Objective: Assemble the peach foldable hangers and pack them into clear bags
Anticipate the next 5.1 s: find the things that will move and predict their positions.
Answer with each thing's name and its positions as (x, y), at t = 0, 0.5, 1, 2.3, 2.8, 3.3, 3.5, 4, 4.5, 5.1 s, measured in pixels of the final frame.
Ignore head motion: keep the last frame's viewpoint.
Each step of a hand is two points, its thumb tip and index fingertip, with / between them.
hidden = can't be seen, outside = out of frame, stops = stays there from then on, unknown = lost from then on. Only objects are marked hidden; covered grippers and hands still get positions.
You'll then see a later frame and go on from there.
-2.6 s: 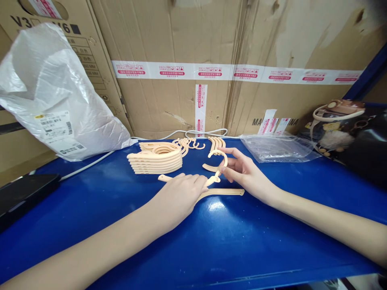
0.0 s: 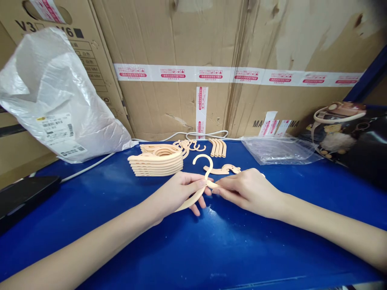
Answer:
peach hanger body with hook: (201, 188) (201, 185) (205, 189) (237, 201) (247, 193) stops
curved peach hanger arm: (224, 188) (225, 178) (218, 167) (220, 178) (235, 167) (239, 165) (239, 164) (239, 169) stops
left hand: (212, 180)/(213, 194) (212, 188)/(201, 198) (215, 195)/(205, 200) (213, 207)/(206, 213) (223, 198)/(217, 197) (228, 193)/(226, 172) (221, 189)/(220, 174) (216, 171)/(215, 167) (214, 166)/(217, 166) (210, 166)/(216, 167)
right hand: (215, 189)/(225, 199) (216, 189)/(220, 176) (217, 179)/(211, 171) (227, 177)/(213, 176) (240, 165)/(238, 166) (244, 163)/(243, 165) (242, 163)/(243, 164) (242, 166)/(242, 168) stops

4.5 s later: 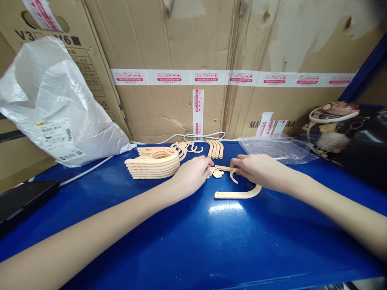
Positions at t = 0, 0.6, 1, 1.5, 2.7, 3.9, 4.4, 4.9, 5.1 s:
peach hanger body with hook: (245, 193) (245, 193) (244, 193) (231, 191) (226, 187) (225, 189) (224, 190) (223, 191) (222, 192)
curved peach hanger arm: (236, 171) (235, 170) (234, 171) (232, 167) (226, 164) stops
small peach hanger extension: (213, 172) (212, 171) (211, 171) (205, 169) (188, 185) (190, 196) (187, 200) stops
left hand: (210, 168)/(213, 167) (206, 168)/(212, 169) (206, 167)/(213, 168) (213, 162)/(211, 169) (199, 181)/(192, 194) (201, 200)/(191, 200) (202, 197)/(191, 202) (198, 199)/(189, 205) (202, 204)/(192, 205)
right hand: (237, 169)/(237, 171) (237, 168)/(239, 172) (234, 176)/(238, 177) (224, 199)/(225, 202) (218, 194)/(215, 191) (215, 199)/(210, 193) (216, 201)/(207, 193) stops

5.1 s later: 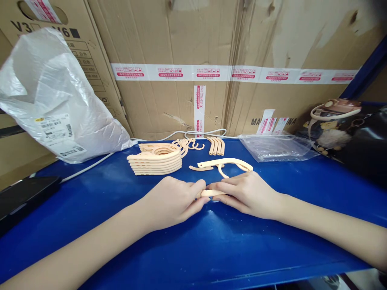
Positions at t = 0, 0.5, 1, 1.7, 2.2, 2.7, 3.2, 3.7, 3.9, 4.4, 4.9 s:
peach hanger body with hook: (225, 188) (224, 181) (226, 197) (220, 200) (218, 201) (220, 198) (221, 195) (221, 198) (221, 198) (207, 211) (200, 209)
curved peach hanger arm: (226, 161) (214, 160) (215, 166) (220, 158) (222, 158) (224, 159) (213, 167) (214, 177) (215, 178) (224, 206) (218, 207)
small peach hanger extension: (193, 195) (186, 189) (186, 201) (195, 193) (209, 191) (208, 200) hidden hidden hidden (207, 189) (201, 189)
left hand: (205, 199)/(196, 200) (202, 191)/(189, 198) (200, 200)/(202, 196) (199, 192)/(210, 187) (194, 194)/(216, 195) (211, 207)/(218, 197) (204, 196)/(209, 197) (200, 196)/(212, 200) (194, 197)/(216, 201) (198, 194)/(204, 210) (206, 195)/(197, 187)
right hand: (216, 197)/(209, 192) (228, 163)/(225, 163) (224, 174)/(218, 176) (223, 172)/(220, 171) (223, 170)/(224, 174) (223, 170)/(222, 174) (226, 181)/(220, 183) (222, 186)/(216, 189) (221, 185)/(209, 174) (224, 183)/(208, 182) (225, 192)/(214, 189)

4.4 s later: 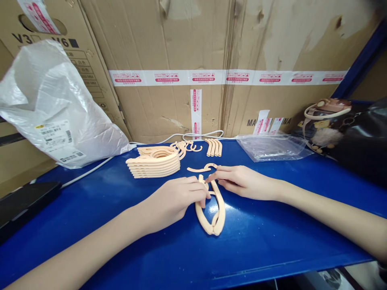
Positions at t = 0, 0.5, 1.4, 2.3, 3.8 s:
peach hanger body with hook: (204, 211) (198, 209) (186, 209) (193, 199) (192, 186)
curved peach hanger arm: (221, 205) (215, 206) (204, 239) (206, 227) (206, 198)
small peach hanger extension: (204, 189) (198, 189) (202, 186) (201, 171) (195, 168)
small peach hanger extension: (203, 168) (203, 168) (203, 168) (243, 165) (231, 179)
left hand: (195, 194)/(202, 210) (203, 196)/(194, 188) (198, 189)/(196, 193) (196, 241)/(219, 202) (206, 185)/(204, 183)
right hand: (221, 183)/(205, 183) (221, 192)/(212, 190) (219, 168)/(221, 169) (222, 162)/(222, 153) (222, 205)/(222, 200)

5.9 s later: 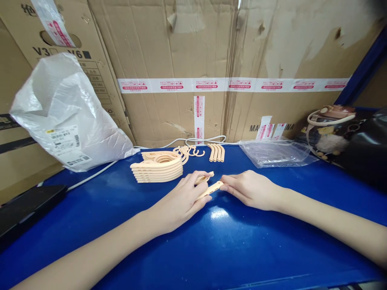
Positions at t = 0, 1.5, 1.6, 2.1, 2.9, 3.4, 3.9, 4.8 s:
peach hanger body with hook: (198, 184) (202, 193) (201, 193) (199, 197) (209, 202) (215, 203) (212, 186) (209, 190)
curved peach hanger arm: (208, 191) (212, 207) (215, 207) (212, 218) (227, 200) (222, 188) (218, 168) (217, 171)
small peach hanger extension: (203, 177) (203, 177) (201, 176) (197, 174) (203, 189) (201, 201) (199, 191) (197, 195)
small peach hanger extension: (229, 184) (228, 185) (222, 184) (215, 206) (220, 183) (207, 187) (202, 173) hidden
left hand: (211, 197)/(220, 184) (203, 197)/(209, 200) (206, 195)/(212, 194) (205, 189)/(208, 186) (200, 188)/(210, 186) (210, 212)/(213, 181) (206, 199)/(210, 168) (216, 211)/(212, 167)
right hand: (221, 188)/(230, 193) (231, 206)/(226, 209) (231, 200)/(224, 202) (232, 216)/(234, 223) (229, 182)/(223, 188) (223, 188)/(215, 189) (222, 173)/(227, 184) (219, 181)/(222, 189)

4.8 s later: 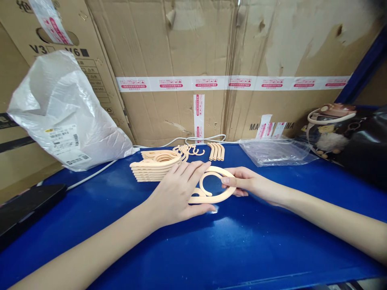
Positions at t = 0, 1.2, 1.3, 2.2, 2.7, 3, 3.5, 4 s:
peach hanger body with hook: (209, 188) (159, 155) (160, 155) (160, 156) (157, 157) stops
curved peach hanger arm: (216, 170) (161, 148) stops
left hand: (216, 210)/(212, 166) (163, 162)/(165, 144) (164, 163)/(166, 145) (164, 164)/(166, 143) (157, 145)/(160, 137) (146, 151)/(146, 148) (148, 152)/(149, 151) (143, 146)/(145, 143)
right hand: (219, 180)/(222, 188) (218, 198)/(207, 180) stops

